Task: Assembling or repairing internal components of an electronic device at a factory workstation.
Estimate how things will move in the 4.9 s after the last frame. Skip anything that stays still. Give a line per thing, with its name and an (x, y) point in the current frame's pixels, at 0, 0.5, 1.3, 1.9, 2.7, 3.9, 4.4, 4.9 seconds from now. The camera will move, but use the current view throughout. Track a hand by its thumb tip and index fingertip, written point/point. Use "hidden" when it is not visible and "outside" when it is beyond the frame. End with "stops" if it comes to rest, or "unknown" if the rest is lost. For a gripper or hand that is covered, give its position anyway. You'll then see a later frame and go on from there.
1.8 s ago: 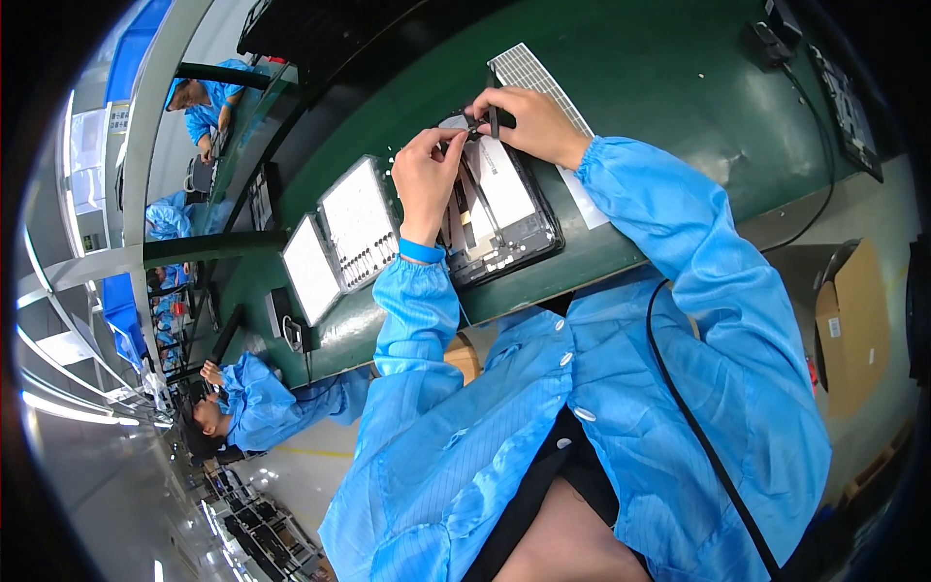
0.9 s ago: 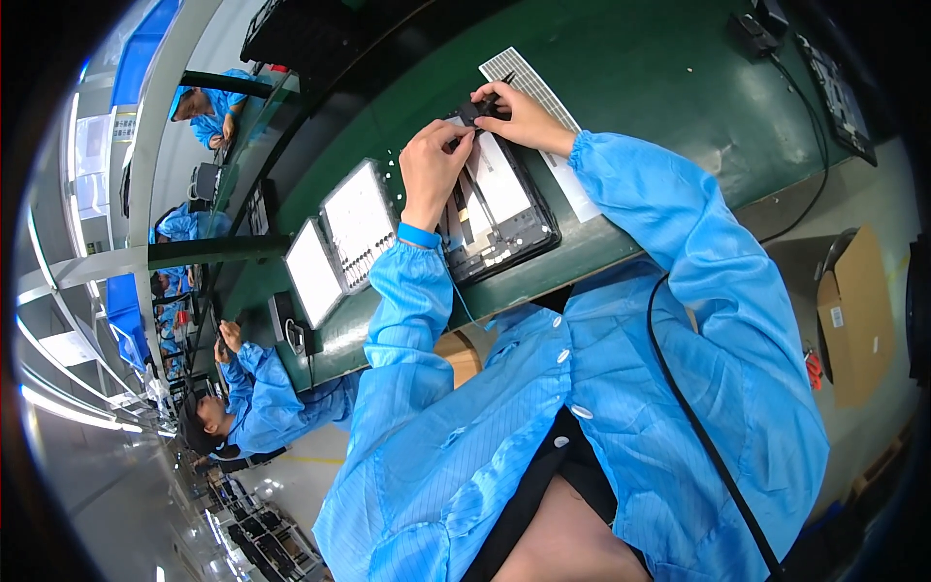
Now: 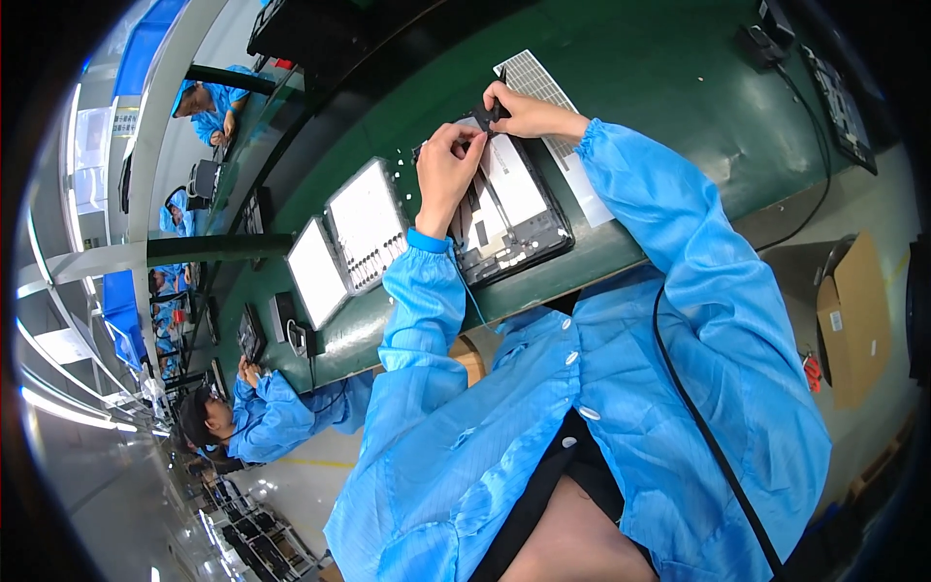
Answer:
open tablet chassis: (500, 201) (498, 191) (380, 80) (331, 154) stops
open tablet chassis: hidden hidden (528, 186) (501, 196) (501, 196) (530, 206) (525, 216) (522, 213)
black tweezers: (499, 93) (542, 135) hidden hidden (592, 118) (464, 113) (464, 122) (535, 127)
white sheet of grey adhesive strips: (560, 124) (560, 124) (560, 124) (560, 124) (574, 141) (552, 125) stops
left hand: (481, 136)/(473, 133) (455, 156)/(439, 139) (477, 179)/(465, 141) (506, 184)/(520, 171) (559, 196)/(581, 173) (437, 172)/(438, 152) (438, 183)/(446, 169) (437, 191)/(454, 176)
right hand: (486, 127)/(486, 107) (522, 156)/(531, 141) (438, 30)/(444, 18) (609, 28)/(594, 25) (582, 127)/(581, 126) (452, 123)/(462, 121) (450, 133)/(465, 132) (485, 139)/(465, 117)

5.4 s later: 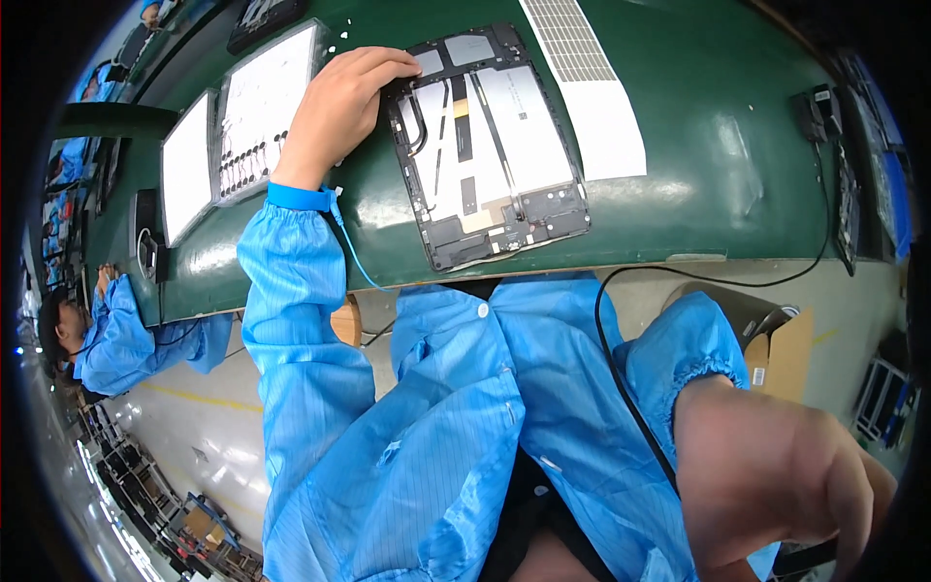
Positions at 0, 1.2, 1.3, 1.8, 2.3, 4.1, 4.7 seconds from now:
open tablet chassis: (484, 148) (498, 135) (498, 135) (498, 135) (498, 135) (489, 147) (494, 142)
black tweezers: (807, 557) (625, 53) (633, 52) (637, 63) (672, 40) (533, 12) (532, 13)
left hand: (376, 81)/(412, 66) (575, 82)/(574, 43) (575, 76)/(574, 46) (574, 75)/(572, 49) (595, 145)/(619, 123) (457, 62)/(468, 51) (460, 63)/(482, 52)

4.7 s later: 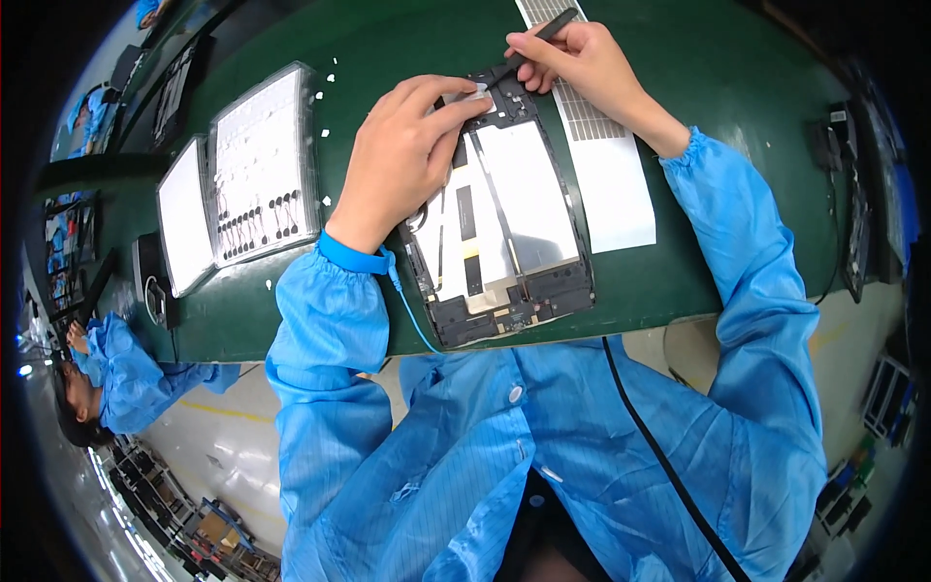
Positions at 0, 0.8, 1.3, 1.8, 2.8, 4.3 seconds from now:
open tablet chassis: (495, 208) (501, 207) (541, 220) (492, 217) stops
black tweezers: (532, 47) outside (212, 157) (245, 62) (567, 124) (580, 165)
small round wired component: hidden hidden (222, 184) (249, 106) (481, 146) (494, 159)
left hand: (455, 117)/(478, 102) (496, 120)/(513, 92) (517, 111)/(527, 83) (482, 114)/(471, 113) (470, 155)/(461, 150) (484, 160)/(485, 153)
right hand: (516, 46)/(512, 58) (368, 13)/(356, 8) (223, 181)/(206, 173) (242, 104)/(236, 79) (504, 151)/(509, 106) (516, 164)/(529, 144)

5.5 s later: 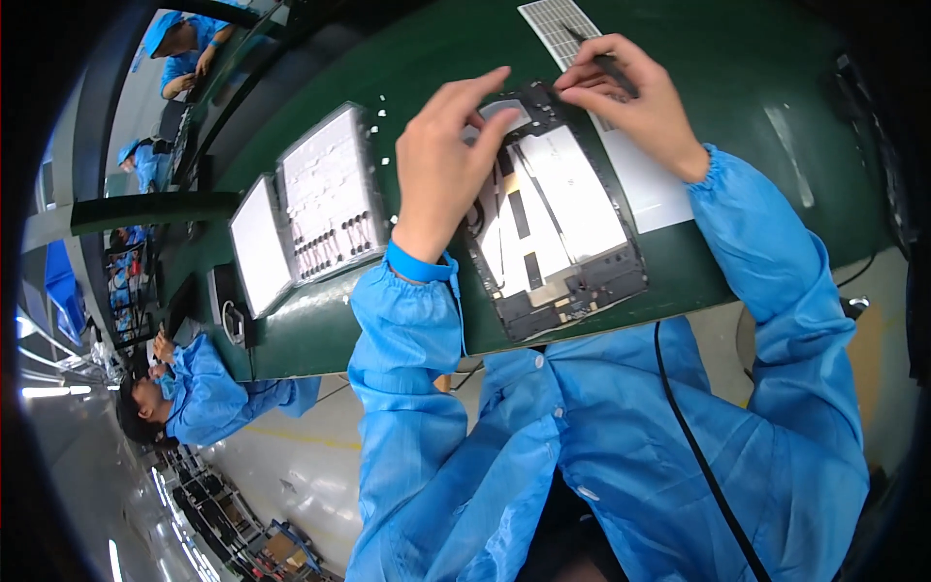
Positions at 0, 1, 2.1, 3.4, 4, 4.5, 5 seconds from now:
open tablet chassis: (550, 212) (553, 219) (549, 223) (445, 3) (361, 38) stops
black tweezers: (605, 64) (560, 76) (546, 90) hidden (661, 68) (694, 50) (699, 76)
white sheet of grey adhesive strips: (614, 124) (614, 124) (614, 124) (614, 124) (616, 86) (626, 90) (626, 90)
small round wired component: (556, 90) (543, 110) (538, 124) hidden hidden hidden hidden
left hand: (502, 114)/(495, 82) (534, 135)/(528, 131) (531, 139)/(524, 134) (452, 107)/(421, 93) (516, 131)/(519, 114) (74, 333)/(63, 224) unknown
right hand: (573, 93)/(573, 62) (548, 104)/(537, 69) (539, 110)/(523, 74) outside (631, 82)/(620, 59) (665, 64)/(657, 39) (669, 83)/(663, 64)

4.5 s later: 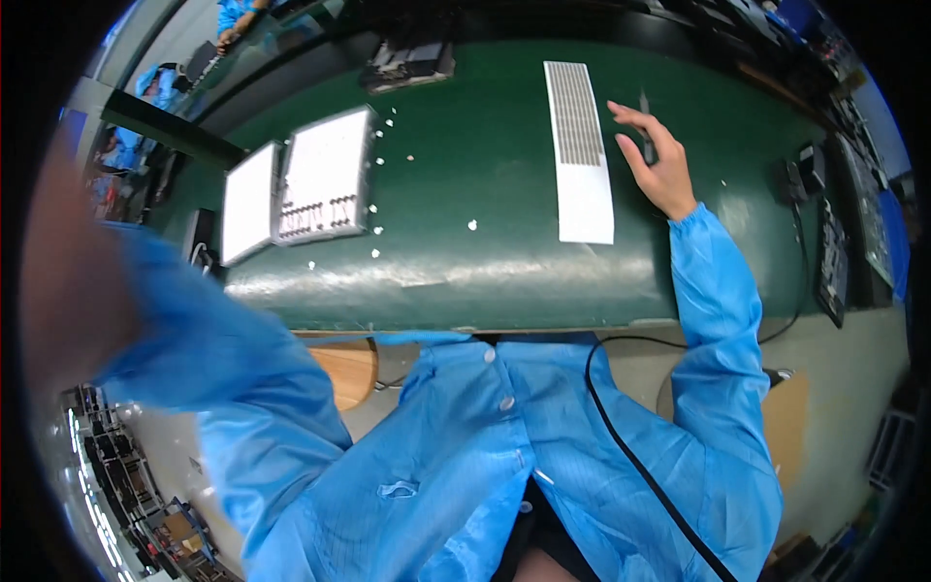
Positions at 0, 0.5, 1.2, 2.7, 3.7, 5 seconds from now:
black tweezers: (646, 128) (647, 150) hidden hidden hidden (579, 355)
white sheet of grey adhesive strips: (579, 150) (579, 150) (579, 150) (579, 150) (635, 137) (650, 149)
stack of black tablet chassis: hidden outside outside outside (454, 136) (515, 192)
left hand: (141, 162)/(176, 82) (107, 196)/(127, 110) (106, 162)/(133, 109) outside (399, 317)/(418, 269) (438, 273)/(419, 209)
right hand: (620, 136)/(618, 115) (620, 152)/(620, 137) (647, 141)/(644, 131) outside (638, 180)/(626, 156) (551, 367)/(535, 323)

